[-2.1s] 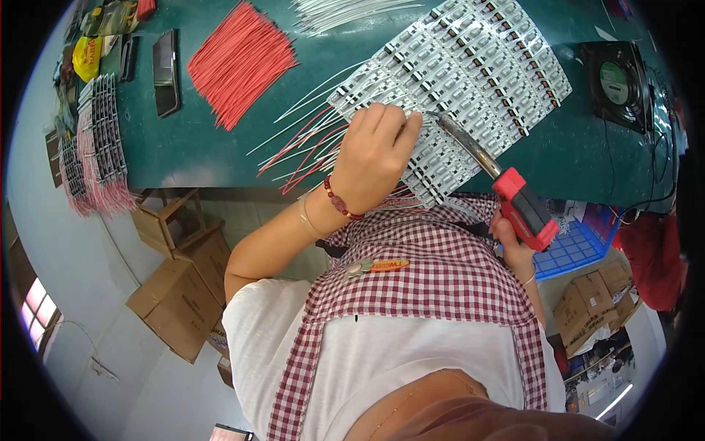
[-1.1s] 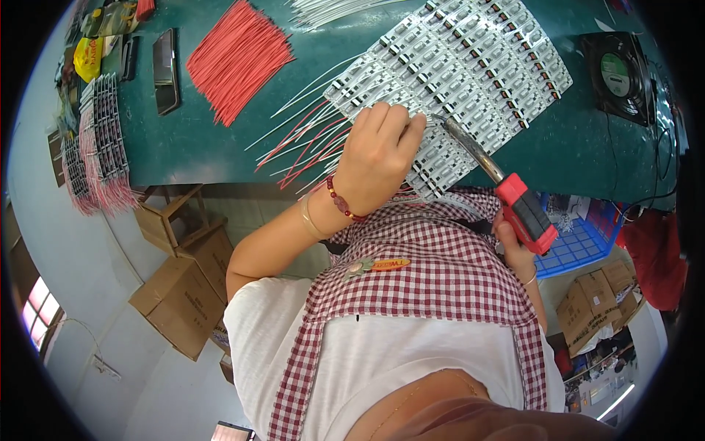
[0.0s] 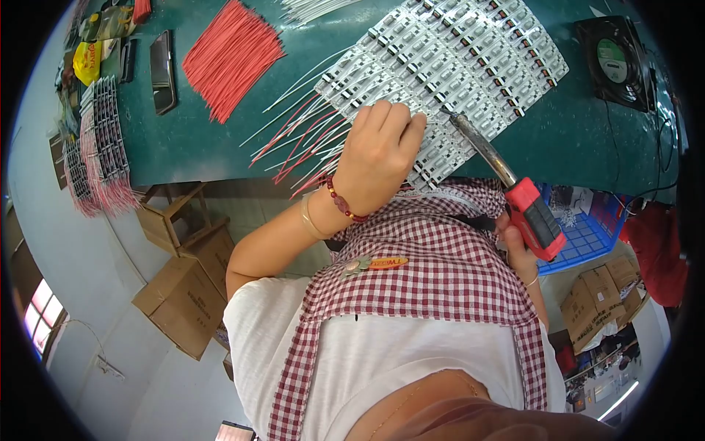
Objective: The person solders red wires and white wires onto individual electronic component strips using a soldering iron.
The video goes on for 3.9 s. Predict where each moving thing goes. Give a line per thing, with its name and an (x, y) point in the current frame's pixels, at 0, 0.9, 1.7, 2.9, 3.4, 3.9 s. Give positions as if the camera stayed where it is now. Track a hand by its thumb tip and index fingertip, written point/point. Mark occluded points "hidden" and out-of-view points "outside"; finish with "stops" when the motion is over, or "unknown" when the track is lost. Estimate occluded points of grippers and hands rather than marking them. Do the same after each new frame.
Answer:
red and black soldering gun: (523, 200) (526, 209) (521, 202) (511, 202) (523, 205) (510, 207)
left hand: (407, 137)/(422, 117) (415, 142)/(428, 125) (408, 135)/(422, 119) (410, 141)/(428, 126) (409, 139)/(424, 123) (419, 150)/(428, 131)

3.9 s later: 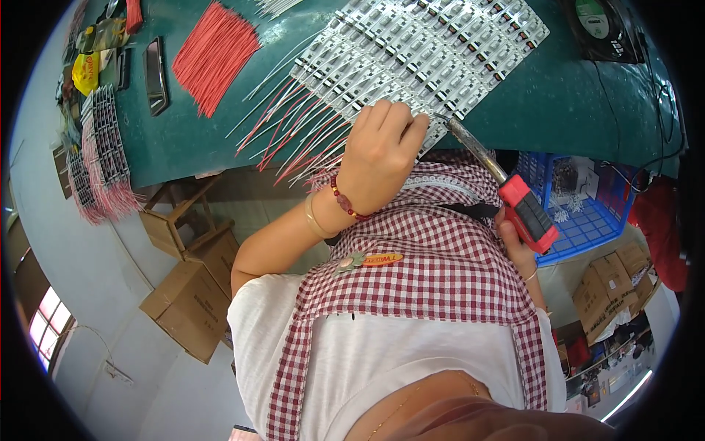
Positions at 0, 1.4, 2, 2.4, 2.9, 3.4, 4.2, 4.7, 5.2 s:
red and black soldering gun: (514, 196) (522, 196) (513, 197) (533, 194) (569, 137) (562, 95) (577, 91) stops
left hand: (413, 139)/(421, 119) (410, 129)/(412, 124) (418, 118)/(417, 116) (418, 122)/(415, 114) (423, 146)/(416, 116) (313, 68)/(287, 40) (224, 29)/(218, 27) (219, 29)/(216, 24) (204, 31)/(203, 28)
right hand: (496, 224)/(498, 209) (499, 224)/(501, 210) (493, 222)/(497, 209) (507, 221)/(502, 203) (559, 167)/(535, 137) (559, 127)/(530, 99) (572, 127)/(541, 96) unknown

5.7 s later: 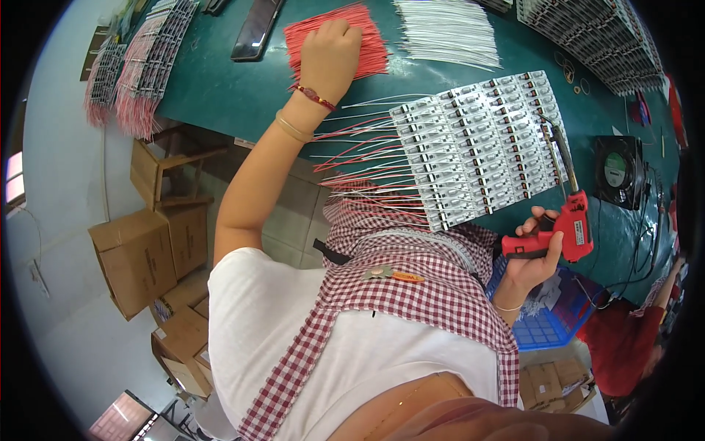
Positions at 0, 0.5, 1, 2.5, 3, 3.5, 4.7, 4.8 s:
red and black soldering gun: (574, 215) (574, 213) (574, 211) (556, 209) (519, 193) (514, 200) (538, 209) (536, 208)
small bunch of red wires: (333, 42) (309, 25) (350, 65) (383, 113) (390, 118) (390, 120) (391, 113) (392, 111)
left hand: (358, 36)/(354, 36) (307, 8)/(319, 7) (350, 57)/(354, 43) (415, 117)/(432, 109) (416, 122)/(435, 112) (417, 125)/(438, 114) (422, 119)/(435, 106) (419, 117)/(433, 103)

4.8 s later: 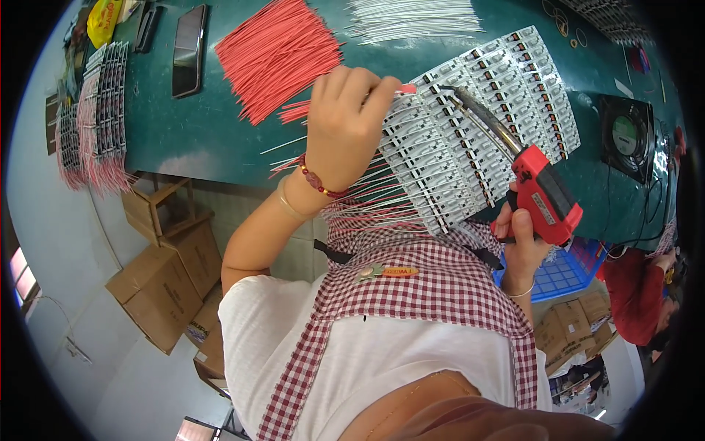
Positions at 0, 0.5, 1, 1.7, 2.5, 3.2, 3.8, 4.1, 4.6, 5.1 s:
red and black soldering gun: (534, 174) (515, 178) (523, 181) (549, 183) (514, 188) (524, 194) (511, 199) (519, 199) (519, 202) (521, 209)
small bunch of red wires: (345, 103) (359, 124) (359, 123) (358, 117) (365, 130) (364, 126) (370, 136) (370, 134) (370, 136) (376, 140)
left hand: (378, 100)/(390, 80) (392, 120)/(413, 100) (393, 118)/(411, 103) (396, 111)/(408, 101) (399, 129)/(419, 111) (400, 122)/(416, 108) (407, 135)/(425, 118) (405, 132)/(423, 119) (404, 134)/(423, 120) (408, 140)/(427, 125)
right hand: (517, 209)/(515, 182) (489, 215)/(498, 199) (502, 209)/(500, 207) (527, 223)/(522, 181) (493, 221)/(495, 200) (502, 227)/(503, 199) (487, 233)/(492, 214) (495, 234)/(502, 206) (493, 233)/(500, 208) (498, 240)/(503, 210)

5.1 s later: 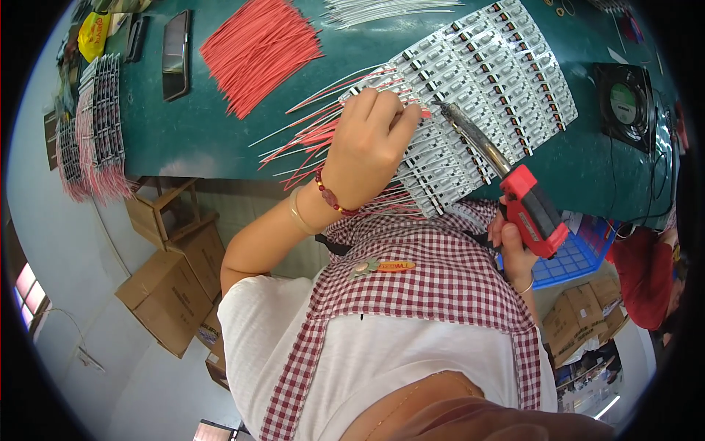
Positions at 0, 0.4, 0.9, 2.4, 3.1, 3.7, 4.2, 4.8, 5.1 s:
red and black soldering gun: (522, 191) (510, 190) (522, 196) (512, 202) (514, 203) (522, 212) (515, 211) (522, 215) (511, 210)
small bunch of red wires: (361, 127) (361, 130) (364, 133) (373, 145) (372, 145) (378, 153) stops
left hand: (396, 125)/(414, 107) (399, 129)/(417, 110) (401, 131)/(418, 112) (411, 144)/(429, 125) (407, 141)/(428, 125) (416, 150)/(433, 132) (417, 150)/(432, 132) (421, 155)/(437, 140) (418, 152)/(436, 138)
right hand: (499, 224)/(503, 192) (490, 223)/(494, 202) (496, 230)/(495, 212) (487, 235)/(496, 213) (488, 233)/(493, 217) (499, 243)/(503, 212) (489, 237)/(495, 224) (502, 247)/(505, 213) (487, 242)/(497, 218)

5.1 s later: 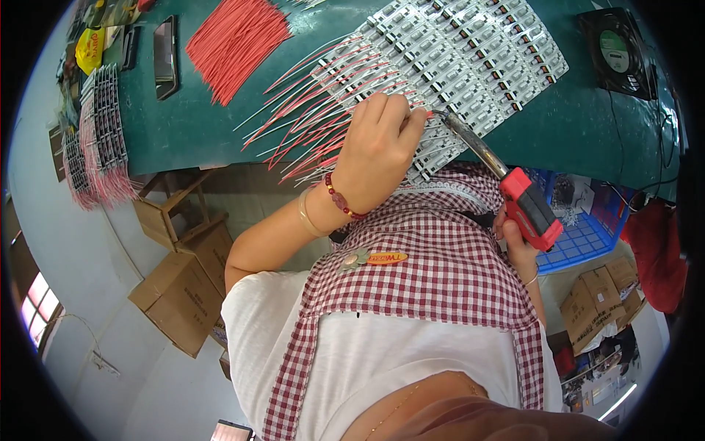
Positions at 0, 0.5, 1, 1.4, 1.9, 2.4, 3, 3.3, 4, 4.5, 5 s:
left hand: (407, 129)/(424, 112) (407, 128)/(419, 115) (407, 129)/(422, 114) (408, 126)/(417, 115) (410, 135)/(427, 119) (411, 130)/(423, 117) (415, 134)/(428, 123) (417, 134)/(431, 124) (416, 134)/(427, 123) (411, 125)/(418, 115) (336, 124)/(338, 120)
right hand: (494, 225)/(503, 199) (504, 225)/(504, 205) (495, 224)/(505, 199) (501, 225)/(502, 207) (495, 223)/(500, 208) (498, 227)/(501, 209) (500, 227)/(501, 209) (497, 228)/(500, 211) (500, 227)/(500, 216) (502, 224)/(500, 214) (507, 225)/(505, 209)

